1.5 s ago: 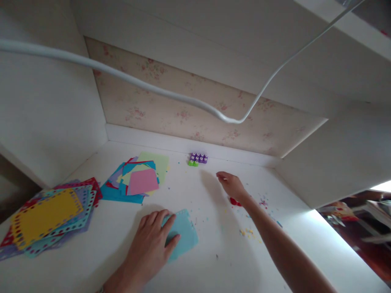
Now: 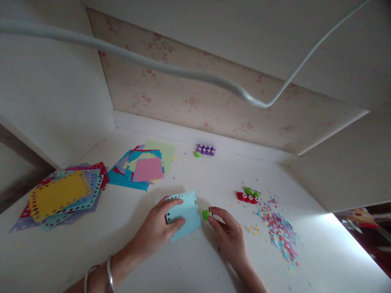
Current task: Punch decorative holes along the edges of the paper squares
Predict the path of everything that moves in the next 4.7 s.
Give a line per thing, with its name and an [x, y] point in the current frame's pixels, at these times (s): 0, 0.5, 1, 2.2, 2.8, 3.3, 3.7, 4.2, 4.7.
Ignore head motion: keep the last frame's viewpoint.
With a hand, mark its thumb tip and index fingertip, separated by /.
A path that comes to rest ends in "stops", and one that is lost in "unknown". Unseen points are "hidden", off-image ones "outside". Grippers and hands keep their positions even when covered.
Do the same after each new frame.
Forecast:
green craft punch: [207, 215] [206, 215] [205, 216] [196, 218] [194, 216] [198, 221] [225, 221] [249, 188] [243, 189]
left hand: [182, 217]/[184, 203] [182, 219]/[184, 204] [182, 219]/[183, 204] [185, 230]/[187, 213] [184, 230]/[187, 214] [185, 230]/[189, 213] [183, 229]/[188, 214] stops
right hand: [211, 219]/[209, 212] [209, 221]/[207, 215] [209, 221]/[207, 215] [206, 229]/[199, 222] [203, 222]/[197, 219] [199, 225]/[197, 222] [229, 227]/[227, 220] [253, 189]/[249, 185] [247, 183]/[242, 182]

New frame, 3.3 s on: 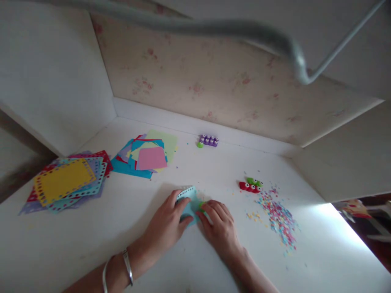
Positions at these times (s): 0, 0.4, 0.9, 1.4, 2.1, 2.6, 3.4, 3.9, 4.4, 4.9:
light blue paper square: [189, 205] [190, 206] [190, 206] [190, 207] [185, 199] [180, 188] [181, 188] [182, 191] [183, 193] [186, 201]
green craft punch: [202, 207] [227, 208] [250, 178] [245, 179] stops
green craft punch: [200, 145] [200, 145] [200, 145] [200, 145] [200, 145] [201, 158] [204, 193] [202, 195] [200, 197] [196, 196]
left hand: [188, 216]/[192, 200] [187, 215]/[191, 201] [187, 213]/[190, 201] [185, 214]/[190, 200] [177, 206]/[187, 196] [177, 197]/[182, 189] [186, 199]/[188, 197] [185, 203]/[190, 201] [185, 204]/[190, 201] [191, 228]/[193, 201]
right hand: [202, 211]/[200, 209] [232, 213]/[230, 206] [256, 178]/[252, 175] [249, 173]/[244, 171] [206, 145]/[203, 140] [203, 159]/[200, 157] [205, 197]/[204, 190] [203, 198]/[202, 193] [202, 200]/[200, 194] [204, 205]/[195, 195]

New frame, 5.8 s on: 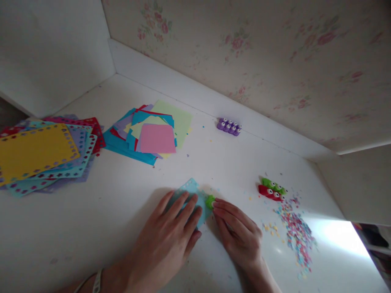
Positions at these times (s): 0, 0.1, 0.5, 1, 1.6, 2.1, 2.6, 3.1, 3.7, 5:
light blue paper square: [189, 205] [190, 205] [190, 205] [189, 204] [191, 205] [194, 206] [194, 206] [194, 206] [191, 210] [200, 212]
green craft punch: [210, 202] [211, 202] [211, 202] [211, 202] [215, 208] [250, 212] [280, 183] [272, 183] stops
purple craft punch: [236, 131] [236, 131] [236, 131] [236, 131] [236, 131] [236, 131] [236, 131] [236, 131] [237, 136] [222, 199]
left hand: [198, 230]/[205, 212] [200, 230]/[203, 211] [203, 231]/[203, 210] [204, 233]/[202, 212] [203, 236]/[204, 216] [197, 233]/[204, 216] [197, 232]/[203, 216] [197, 226]/[201, 209] [187, 212]/[192, 191] [197, 204]/[191, 183]
right hand: [220, 217]/[213, 210] [220, 216]/[213, 211] [220, 216]/[213, 212] [220, 217]/[212, 212] [217, 213]/[214, 211] [252, 216]/[249, 208] [284, 183]/[276, 175] [263, 164]/[255, 159] [236, 134]/[238, 129] [231, 212]/[231, 200]

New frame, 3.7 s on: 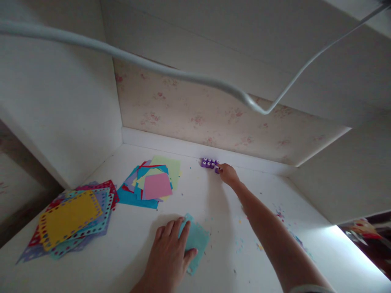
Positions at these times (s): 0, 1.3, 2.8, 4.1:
purple craft punch: [218, 169] [216, 227] stops
left hand: [189, 245]/[190, 223] [194, 230]/[188, 216] stops
right hand: [215, 169]/[216, 165] [222, 233]/[219, 223] [220, 234]/[217, 224] [219, 235]/[216, 225]

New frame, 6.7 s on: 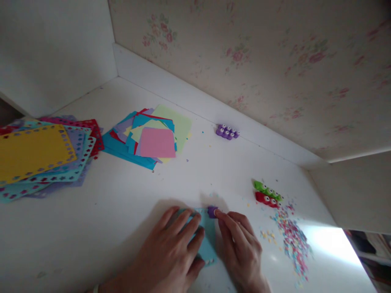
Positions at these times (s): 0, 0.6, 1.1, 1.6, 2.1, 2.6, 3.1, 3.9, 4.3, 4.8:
light blue paper square: [198, 236] [203, 249] [205, 240] [205, 240] [205, 240] [205, 240] [190, 223] [226, 236] [226, 230] [222, 230]
purple craft punch: [213, 212] [222, 211] [248, 222] [289, 182] [279, 189] stops
purple craft punch: [230, 136] [230, 136] [230, 136] [230, 136] [230, 136] [230, 136] [231, 141] [239, 202] [232, 205] [232, 204]
left hand: [206, 260]/[207, 232] [208, 270]/[209, 242] [198, 250]/[207, 239] [196, 243]/[205, 231] [195, 241]/[205, 231] [188, 221]/[193, 202] [175, 209]/[188, 192] [215, 211]/[225, 208] [215, 209]/[221, 205] [214, 211]/[222, 205]
right hand: [224, 227]/[217, 212] [230, 220]/[228, 211] [259, 234]/[256, 224] [299, 186]/[294, 180] [289, 193]/[281, 187] [253, 156]/[247, 147] [231, 138]/[232, 135] [251, 212]/[247, 202] [241, 214]/[240, 206] [240, 214]/[240, 205]

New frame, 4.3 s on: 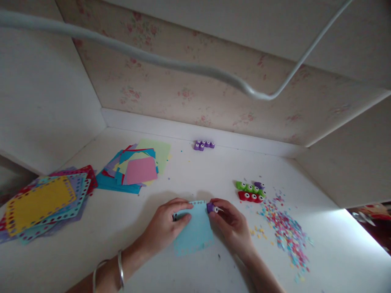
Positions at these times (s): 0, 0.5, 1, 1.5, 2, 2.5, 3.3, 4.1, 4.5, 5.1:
light blue paper square: [192, 227] [191, 229] [190, 229] [192, 233] [192, 232] [193, 232] [192, 235] [197, 236] stops
purple craft punch: [211, 208] [211, 208] [207, 213] [203, 212] [202, 211] [202, 211] [202, 211] [247, 200] [258, 181] [253, 182]
left hand: [189, 214]/[195, 209] [189, 216]/[196, 209] [190, 221]/[198, 212] [198, 240]/[200, 228] [199, 248]/[200, 232] [201, 248]/[199, 232] [200, 255]/[201, 237] [199, 253]/[202, 237] [195, 251]/[202, 238] [196, 251]/[202, 237]
right hand: [213, 213]/[213, 206] [212, 214]/[213, 206] [208, 218]/[206, 211] [211, 221]/[203, 213] [212, 221]/[203, 216] [211, 220]/[203, 216] [206, 218]/[200, 212] [256, 206]/[253, 198] [264, 179]/[258, 176] [263, 179]/[252, 178]

